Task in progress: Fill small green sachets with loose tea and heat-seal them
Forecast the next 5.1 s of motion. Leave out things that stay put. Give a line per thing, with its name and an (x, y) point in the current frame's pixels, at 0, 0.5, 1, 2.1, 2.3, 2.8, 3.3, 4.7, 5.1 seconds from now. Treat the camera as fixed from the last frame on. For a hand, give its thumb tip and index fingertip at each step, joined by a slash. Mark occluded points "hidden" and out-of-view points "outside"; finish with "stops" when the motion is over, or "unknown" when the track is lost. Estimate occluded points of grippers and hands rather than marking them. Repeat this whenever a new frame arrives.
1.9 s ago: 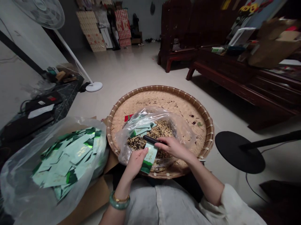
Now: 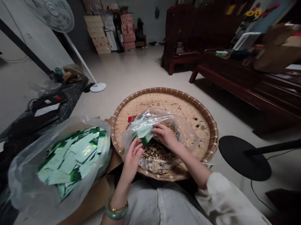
green tea sachet: (146, 134) (155, 154) (154, 154) (156, 148) (154, 150) (154, 149) (145, 147) (140, 146) (141, 145)
left hand: (141, 148)/(138, 138) (154, 154)/(153, 150) (151, 154)/(150, 151) (150, 154)/(151, 146) (150, 156)/(151, 147) (152, 156)/(152, 141) (144, 151)/(143, 139) (140, 149)/(138, 140) (142, 149)/(140, 139)
right hand: (155, 132)/(150, 132) (163, 144)/(158, 134) (160, 146)/(159, 146) (162, 146)/(158, 150) (160, 150)/(159, 155) (157, 146)/(154, 153) (161, 146)/(157, 148) (156, 155)/(150, 150) (154, 146)/(154, 139)

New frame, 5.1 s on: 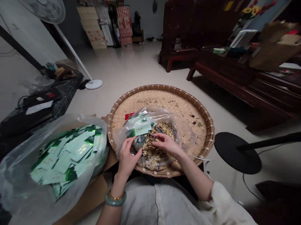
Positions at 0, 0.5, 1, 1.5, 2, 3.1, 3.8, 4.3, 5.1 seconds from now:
right hand: (152, 144)/(151, 137) (155, 145)/(148, 139) (153, 144)/(145, 139) (156, 140)/(151, 140) (150, 148)/(150, 144) (149, 139)/(145, 137) (148, 147)/(144, 138) (157, 140)/(154, 141) (150, 152)/(148, 153)

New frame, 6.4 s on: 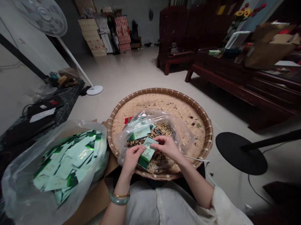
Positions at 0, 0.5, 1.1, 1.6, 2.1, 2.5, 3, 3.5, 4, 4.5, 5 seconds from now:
black handheld heat sealer: (158, 134) (158, 134) (160, 139) (161, 135) (155, 144) (154, 144) (155, 144) (155, 145) (161, 140) (165, 146) (165, 146)
green tea sachet: (147, 153) (148, 155) (143, 151) (142, 152) (146, 157) (146, 157) (147, 159) (147, 158) (143, 155) (150, 163) (41, 182)
left hand: (146, 148)/(146, 149) (155, 158)/(152, 157) (151, 153)/(147, 149) (150, 153)/(146, 148) (150, 152)/(150, 152) (144, 147)/(148, 153) (147, 148)/(149, 156) (147, 148)/(149, 156) (142, 147)/(145, 152) (151, 151)/(149, 162) (80, 162)/(106, 138)
right hand: (149, 146)/(152, 145) (148, 146)/(148, 146) (163, 144)/(161, 134) (161, 143)/(159, 134) (156, 149)/(152, 146) (157, 148)/(155, 150) (156, 149)/(152, 147) (156, 150)/(153, 148) (162, 147)/(162, 141) (148, 144)/(152, 149) (144, 136)/(143, 130)

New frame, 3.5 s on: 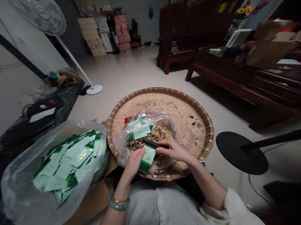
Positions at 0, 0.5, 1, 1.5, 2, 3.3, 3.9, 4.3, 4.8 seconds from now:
black handheld heat sealer: (155, 145) (162, 140) (166, 147) stops
green tea sachet: (147, 159) (143, 155) (150, 163) (40, 182) stops
green tea sachet: hidden hidden hidden (138, 134) (140, 132) (147, 151) (149, 154) (150, 149) (140, 145)
left hand: (147, 149)/(149, 156) (142, 147)/(146, 153) (151, 152)/(149, 162) (79, 163)/(105, 138) (139, 148)/(138, 140) (144, 151)/(145, 150) (139, 147)/(141, 144) (147, 154)/(149, 142) (141, 150)/(137, 140)
right hand: (156, 150)/(153, 148) (162, 147)/(163, 141) (148, 144)/(152, 149) (144, 136)/(143, 130) (149, 138)/(146, 139) (154, 149)/(154, 150) (151, 152)/(144, 155) (155, 144)/(150, 152) (165, 137)/(155, 132)

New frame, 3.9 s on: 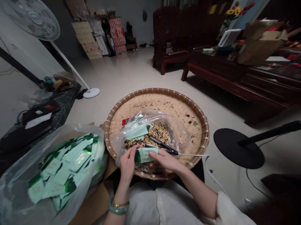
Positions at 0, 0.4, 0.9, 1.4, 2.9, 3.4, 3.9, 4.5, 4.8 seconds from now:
green tea sachet: (147, 154) (148, 150) (138, 146) (138, 146) (141, 148) (132, 148) (130, 148) (135, 148) (137, 148)
left hand: (136, 148)/(139, 145) (145, 155)/(146, 143) (138, 151)/(135, 141) (139, 151)/(135, 141) (142, 152)/(140, 141) (134, 150)/(131, 140) (133, 150)/(129, 140) (138, 152)/(134, 140) (140, 152)/(136, 140)
right hand: (148, 152)/(142, 155) (151, 144)/(148, 152) (162, 137)/(152, 132) (158, 136)/(155, 134) (154, 140)/(147, 138) (153, 148)/(146, 149) (142, 160)/(139, 156) (149, 143)/(148, 140) (144, 146)/(140, 141)

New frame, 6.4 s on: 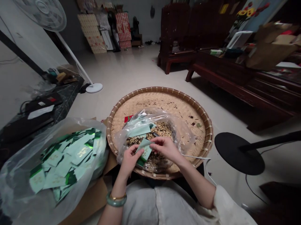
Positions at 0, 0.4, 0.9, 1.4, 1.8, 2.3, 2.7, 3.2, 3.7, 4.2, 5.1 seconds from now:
black handheld heat sealer: (157, 136) (157, 136) (159, 142) (163, 136) (155, 141) (156, 141) (159, 139) (157, 140) (155, 141) (161, 142) (157, 146)
green tea sachet: (143, 152) (145, 151) (141, 148) (140, 147) (147, 153) (147, 154) (146, 151) (146, 152) (146, 153) (143, 149) (83, 152)
left hand: (144, 149)/(144, 148) (142, 145)/(143, 146) (144, 145)/(143, 143) (144, 147)/(143, 144) (152, 152)/(150, 148) (145, 145)/(149, 151) (143, 145)/(148, 150) (144, 145)/(147, 152) (144, 145)/(147, 151) (140, 145)/(143, 148) (80, 156)/(105, 134)
right hand: (149, 146)/(148, 143) (149, 144)/(149, 143) (161, 144)/(160, 135) (163, 142)/(161, 137) (157, 147)/(155, 141) (157, 146)/(155, 143) (160, 145)/(157, 143) (158, 147)/(156, 141) (157, 147)/(155, 143) (164, 149)/(163, 142) (149, 132)/(148, 129)

